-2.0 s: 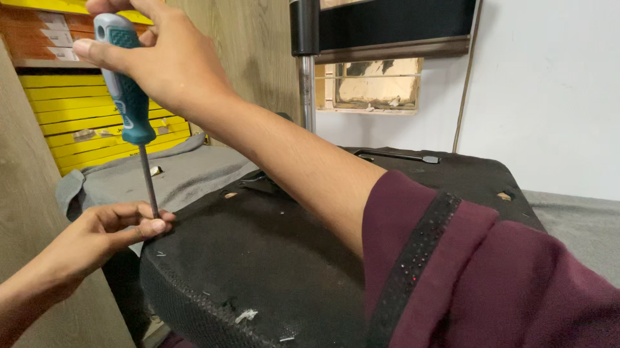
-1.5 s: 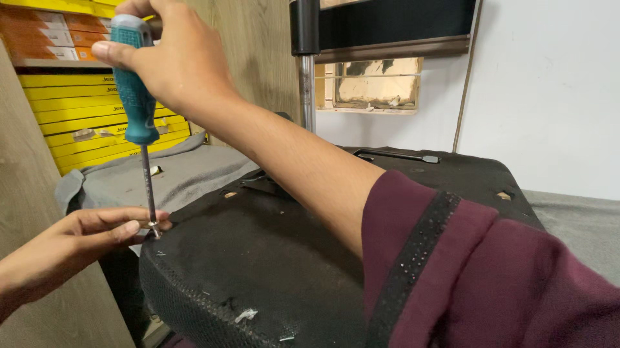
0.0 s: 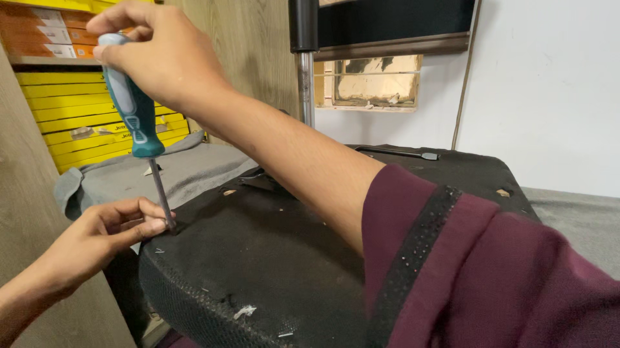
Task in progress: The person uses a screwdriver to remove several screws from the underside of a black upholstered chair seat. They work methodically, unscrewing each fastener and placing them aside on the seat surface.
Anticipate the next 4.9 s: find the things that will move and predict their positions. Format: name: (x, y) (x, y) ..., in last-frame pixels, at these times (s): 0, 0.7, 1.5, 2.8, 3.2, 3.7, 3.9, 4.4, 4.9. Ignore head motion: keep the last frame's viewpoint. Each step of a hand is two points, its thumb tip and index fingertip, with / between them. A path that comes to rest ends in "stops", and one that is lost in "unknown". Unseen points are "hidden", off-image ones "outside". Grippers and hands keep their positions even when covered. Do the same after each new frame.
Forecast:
teal-handled screwdriver: (142, 130) (151, 143) (290, 138) outside outside outside (615, 201) (398, 180) (339, 183)
black chair tilt mechanism with gas lift: (307, 118) (307, 118) (307, 118) (307, 118) (307, 118) (307, 118) (307, 118) (307, 118) (328, 155)
silver screw: (150, 224) (144, 216) (243, 201) hidden outside hidden hidden hidden hidden
left hand: (158, 222)/(161, 224) (141, 201)/(156, 201) (234, 190)/(244, 167) (477, 213)/(466, 183) (490, 246)/(471, 213) (498, 266)/(478, 225) (477, 270)/(481, 235) (305, 108)/(289, 91) (266, 120)/(293, 152)
right hand: (105, 56)/(99, 24) (128, 136)/(110, 25) (289, 175)/(285, 133) (616, 249)/outside outside outside (592, 226)/(599, 163) (402, 204)/(401, 176) (337, 211)/(349, 183)

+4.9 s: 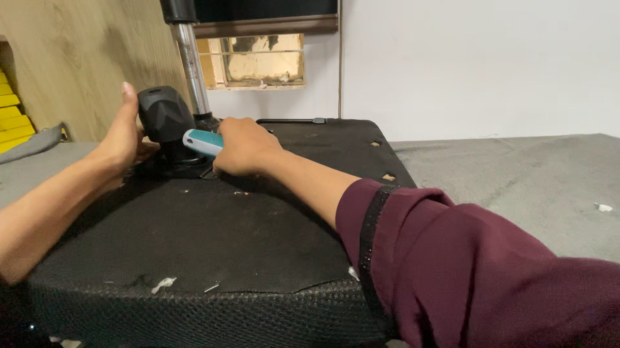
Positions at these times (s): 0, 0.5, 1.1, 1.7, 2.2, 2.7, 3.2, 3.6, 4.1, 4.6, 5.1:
teal-handled screwdriver: (215, 145) (216, 145) (234, 156) (248, 166) (283, 162) (290, 159) (315, 144) stops
black chair tilt mechanism with gas lift: (202, 122) (208, 122) (226, 126) (241, 129) (250, 128) (255, 126) stops
left hand: (124, 88)/(168, 126) (136, 92)/(169, 124) (156, 97)/(186, 129) (165, 102)/(201, 132) (203, 160)/(200, 131) (216, 159)/(215, 134) (221, 159)/(207, 130) (215, 156)/(204, 130) (190, 134)/(205, 139) (199, 155)/(211, 155) (202, 155)/(212, 158)
right hand: (216, 172)/(226, 145) (235, 158)/(226, 139) (256, 169)/(250, 151) (276, 182)/(270, 166) (295, 184)/(302, 162) (301, 180)/(306, 163) (306, 176)/(318, 160) (307, 177)/(317, 150) (304, 179)/(312, 143) (309, 175)/(320, 150) (306, 173)/(316, 154)

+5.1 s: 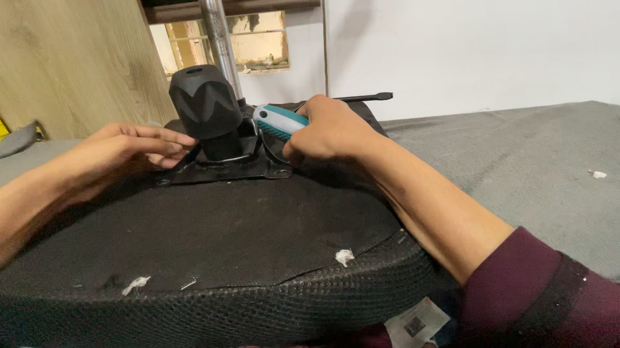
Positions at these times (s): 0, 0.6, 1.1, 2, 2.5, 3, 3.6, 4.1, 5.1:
teal-handled screwdriver: (295, 126) (300, 116) (302, 107) (496, 146) (478, 183) (491, 162) (309, 100) (290, 116) (280, 5)
silver screw: hidden hidden hidden hidden (445, 206) (455, 191) (290, 160) (285, 169) (285, 165)
left hand: (176, 145)/(189, 147) (175, 145)/(188, 146) (159, 120)/(156, 116) (169, 114)/(162, 107) (188, 151)/(177, 164) (191, 157)/(181, 169) (247, 161)/(268, 142) (275, 164)/(288, 153) (286, 169)/(281, 160)
right hand: (291, 158)/(301, 137) (289, 145)/(304, 116) (282, 133)/(309, 100) (464, 178)/(476, 170) (457, 215)/(465, 190) (461, 186)/(484, 163) (283, 139)/(307, 84) (274, 156)/(290, 122) outside

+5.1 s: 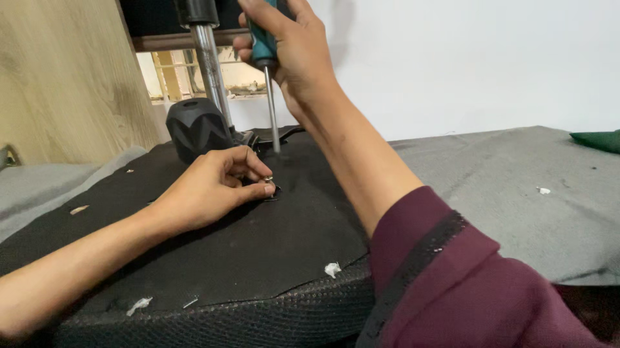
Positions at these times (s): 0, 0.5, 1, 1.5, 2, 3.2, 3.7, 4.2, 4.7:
teal-handled screwdriver: (265, 53) (272, 73) (267, 74) (261, 72) (260, 68) (251, 78) (257, 75) (267, 64) (262, 74)
left hand: (270, 189)/(266, 180) (269, 185)/(261, 166) (267, 185)/(264, 165) (272, 185)/(264, 170) (274, 185)/(273, 173) (269, 183)/(279, 163) (269, 180)/(278, 156) (272, 177)/(278, 155) (270, 171)/(269, 166)
right hand: (248, 3)/outside (269, 17)/(264, 17) (258, 22)/(257, 12) (270, 46)/(248, 46) (238, 60)/(245, 54) (240, 49)/(254, 48) (262, 33)/(239, 45) (232, 46)/(236, 57) (269, 23)/(234, 44)

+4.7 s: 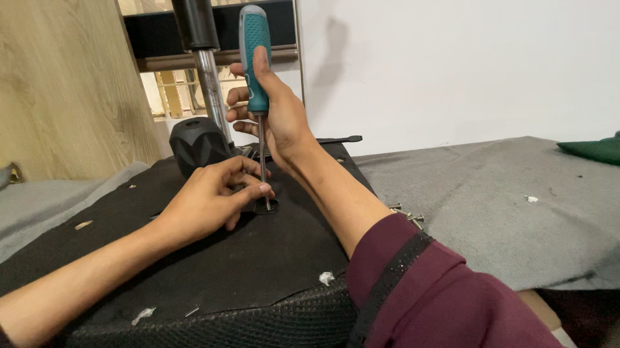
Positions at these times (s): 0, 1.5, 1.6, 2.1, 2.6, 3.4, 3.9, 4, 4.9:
teal-handled screwdriver: (258, 97) (238, 99) (235, 99) (236, 102) (246, 99) (245, 99) (241, 100) (239, 101) (245, 101)
left hand: (267, 188)/(265, 182) (258, 175)/(266, 182) (257, 176)/(266, 183) (264, 170)/(256, 179) (256, 170)/(266, 181) (253, 170)/(266, 182) (257, 177)/(265, 186) (257, 176)/(266, 186) (263, 174)/(266, 181)
right hand: (263, 52)/(231, 69) (252, 68)/(226, 79) (251, 70)/(222, 83) (232, 82)/(226, 92) (252, 82)/(219, 86) (249, 74)/(225, 86) (245, 74)/(230, 85) (248, 75)/(231, 84) (254, 84)/(230, 91)

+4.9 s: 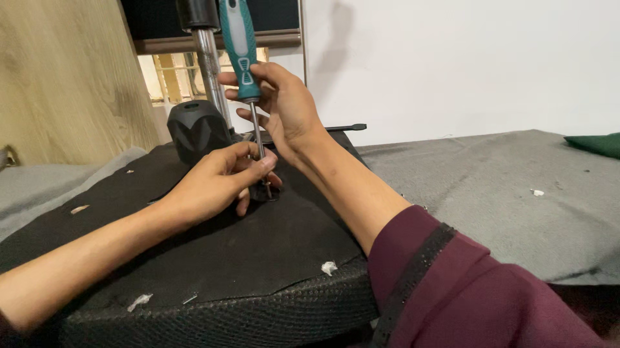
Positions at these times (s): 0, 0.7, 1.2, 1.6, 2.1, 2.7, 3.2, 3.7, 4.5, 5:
teal-handled screwdriver: (248, 83) (248, 86) (245, 89) (242, 91) (244, 93) (246, 91) (262, 91) (253, 92) (259, 94) (248, 99)
left hand: (265, 160)/(268, 168) (255, 153)/(268, 166) (257, 158)/(266, 169) (261, 158)/(265, 164) (261, 158)/(271, 156) (260, 158)/(268, 162) (261, 160)/(263, 163) (264, 160)/(265, 165) (263, 168)/(269, 171) (270, 173)/(272, 170)
right hand: (257, 65)/(232, 72) (256, 65)/(235, 66) (255, 60)/(230, 67) (238, 74)/(239, 62) (239, 77)/(238, 68) (254, 68)/(232, 66) (265, 53)/(239, 64) (237, 77)/(239, 76) (241, 68)/(234, 72) (239, 82)/(240, 78)

